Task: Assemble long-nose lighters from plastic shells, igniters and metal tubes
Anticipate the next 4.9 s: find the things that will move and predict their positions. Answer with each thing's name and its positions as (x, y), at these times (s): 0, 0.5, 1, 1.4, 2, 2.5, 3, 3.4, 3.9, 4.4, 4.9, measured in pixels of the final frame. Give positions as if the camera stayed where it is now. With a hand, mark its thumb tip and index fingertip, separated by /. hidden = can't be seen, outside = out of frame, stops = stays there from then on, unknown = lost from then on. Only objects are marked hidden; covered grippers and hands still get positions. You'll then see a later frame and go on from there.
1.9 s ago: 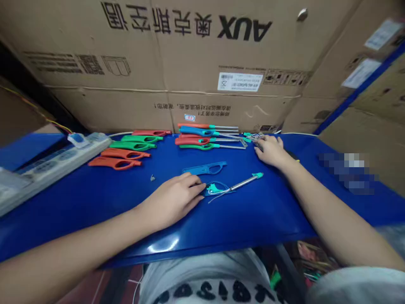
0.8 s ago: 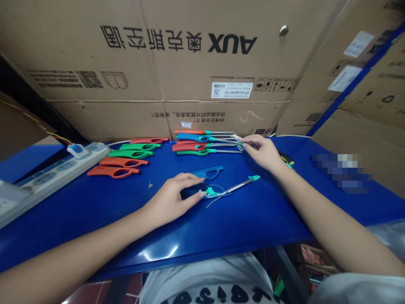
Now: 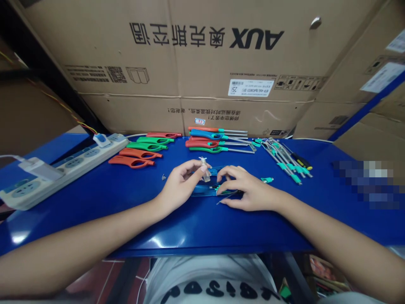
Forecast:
small clear lighter gas tank: (205, 171) (211, 174) (214, 178) (214, 180) (216, 183) (214, 180) (216, 182) (216, 184) stops
left hand: (210, 167)/(211, 170) (215, 176)/(213, 182) (216, 180)/(214, 183) (216, 182)/(215, 186) (218, 184)/(216, 188) (215, 181)/(215, 184) (218, 182)/(216, 187) (217, 184)/(216, 190) (219, 185)/(216, 191) (218, 186)/(219, 190) (219, 184)/(215, 197)
right hand: (223, 202)/(218, 198) (228, 202)/(224, 197) (234, 190)/(228, 190) (243, 187)/(244, 187) (240, 190)/(243, 189) (224, 202)/(223, 203) (227, 185)/(225, 183) (226, 185)/(227, 189) (225, 185)/(228, 189) (225, 184)/(227, 188) (223, 182)/(225, 186)

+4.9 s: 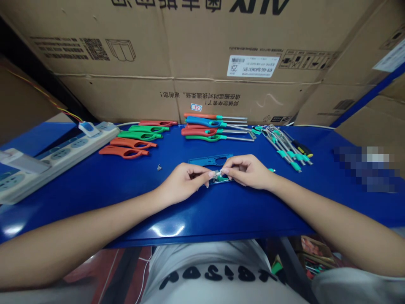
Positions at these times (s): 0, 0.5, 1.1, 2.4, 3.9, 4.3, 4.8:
small clear lighter gas tank: (215, 175) (215, 175) (216, 174) (216, 174) (209, 172) (204, 179) (205, 181)
left hand: (217, 173)/(212, 186) (218, 174)/(210, 188) (218, 175)/(218, 180) (218, 174)/(210, 188) (214, 172)/(211, 175) (206, 180)/(203, 182) (205, 185)/(205, 183)

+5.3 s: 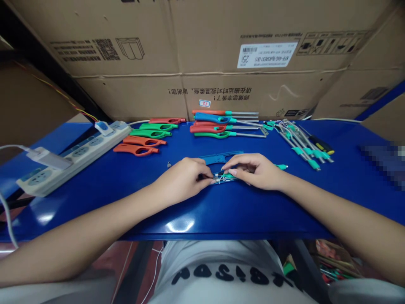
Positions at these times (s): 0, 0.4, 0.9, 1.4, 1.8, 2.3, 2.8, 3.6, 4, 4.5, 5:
left hand: (213, 181)/(215, 181) (213, 181)/(216, 182) (213, 186)/(216, 183) (213, 184)/(214, 184) (212, 183)/(215, 182) (212, 182)/(216, 182) (213, 182)/(216, 183) (213, 181)/(214, 184) (216, 181)/(217, 175) (219, 185)/(228, 182) (218, 183)/(227, 182)
right hand: (229, 172)/(223, 172) (231, 183)/(221, 179) (232, 184)/(221, 179) (232, 183)/(222, 181) (232, 181)/(222, 179) (233, 183)/(221, 181) (232, 175)/(222, 173) (231, 182)/(219, 180) (235, 178)/(226, 175) (237, 177)/(226, 175) (240, 167)/(231, 164)

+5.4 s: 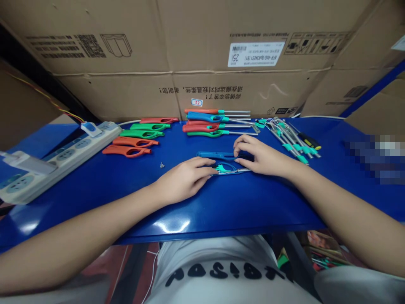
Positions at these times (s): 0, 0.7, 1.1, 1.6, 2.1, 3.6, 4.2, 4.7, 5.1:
blue lighter shell cover: (220, 156) (216, 161) (216, 167) (215, 168) (215, 169) (215, 168) (217, 159) (217, 165) (214, 170)
blue lighter body with metal tube: (221, 170) (218, 171) (217, 173) (216, 173) (216, 173) (217, 170) (219, 160) (219, 165) (217, 170)
left hand: (211, 176)/(219, 175) (205, 168)/(211, 159) (205, 177)/(212, 166) (205, 176)/(211, 167) (204, 177)/(210, 167) (209, 174)/(208, 168) (208, 166)/(204, 159) (210, 173)/(211, 158) (212, 179)/(208, 171)
right hand: (237, 161)/(236, 158) (229, 162)/(224, 156) (228, 174)/(222, 163) (228, 175)/(222, 165) (228, 176)/(223, 165) (230, 173)/(227, 170) (234, 164)/(233, 162) (234, 163)/(245, 168) (230, 173)/(219, 167)

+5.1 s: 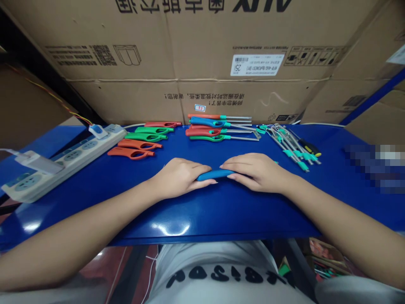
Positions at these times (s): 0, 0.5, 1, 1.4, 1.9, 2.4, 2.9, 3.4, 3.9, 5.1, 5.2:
blue lighter shell cover: (216, 174) (217, 166) (215, 164) (209, 157) (214, 167) (211, 172) (210, 176) (214, 171) (219, 172) (221, 182) (221, 182)
blue lighter body with metal tube: (218, 174) (220, 166) (218, 164) (213, 157) (218, 167) (215, 172) (214, 177) (218, 171) (222, 172) (225, 183) (225, 183)
green plastic tube collar: hidden hidden hidden (253, 151) (236, 164) (234, 170) (234, 175) (236, 169) (241, 170) (252, 175) (252, 175)
black and yellow screwdriver: (306, 146) (306, 146) (306, 146) (306, 146) (306, 146) (306, 146) (306, 146) (306, 146) (306, 146) (288, 107) (247, 127)
left hand: (214, 183)/(210, 175) (210, 176)/(206, 169) (206, 172)/(210, 161) (201, 165)/(205, 154) (212, 175)/(215, 169) (216, 175)/(207, 186) (214, 182)/(206, 191) (212, 179)/(213, 171) (213, 179)/(210, 170) (212, 190)/(214, 182) (214, 192)/(215, 183)
right hand: (231, 178)/(221, 171) (235, 168)/(231, 167) (237, 167)/(233, 154) (251, 154)/(251, 155) (232, 169)/(230, 164) (233, 173)/(232, 169) (233, 177)/(231, 177) (233, 174)/(234, 173) (233, 174)/(241, 176) (289, 111)/(291, 112) (256, 124)/(250, 127)

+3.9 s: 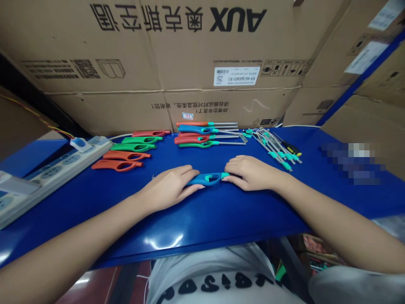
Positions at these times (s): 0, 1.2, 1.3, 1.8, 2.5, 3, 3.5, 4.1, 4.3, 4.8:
blue lighter shell cover: (205, 179) (207, 189) stops
blue lighter body with metal tube: (208, 179) (211, 189) stops
green plastic tube collar: (225, 176) (236, 180) stops
black and yellow screwdriver: (289, 147) (268, 114) (233, 134) (181, 165) (180, 169) (195, 139) (223, 144) (224, 144) (223, 145) (221, 162)
small metal screw: (153, 178) (153, 178) (153, 178) (153, 178) (152, 177) (157, 143) (198, 172) (199, 172) (199, 173) (211, 201)
left hand: (202, 186)/(201, 177) (202, 197)/(204, 188) (204, 199)/(206, 190) (205, 200)/(209, 191) (205, 200)/(210, 188) (206, 192)/(212, 179) (208, 182)/(208, 167) (205, 178)/(204, 176) (205, 178)/(204, 178) (203, 184)/(210, 179)
right hand: (223, 179)/(230, 180) (268, 117)/(271, 117) (239, 131)/(235, 133) (183, 162)/(183, 164) (181, 165)/(183, 168) (208, 131)/(205, 135) (227, 120)/(227, 136) (227, 117)/(229, 135) (226, 118)/(228, 135) (211, 146)/(221, 156)

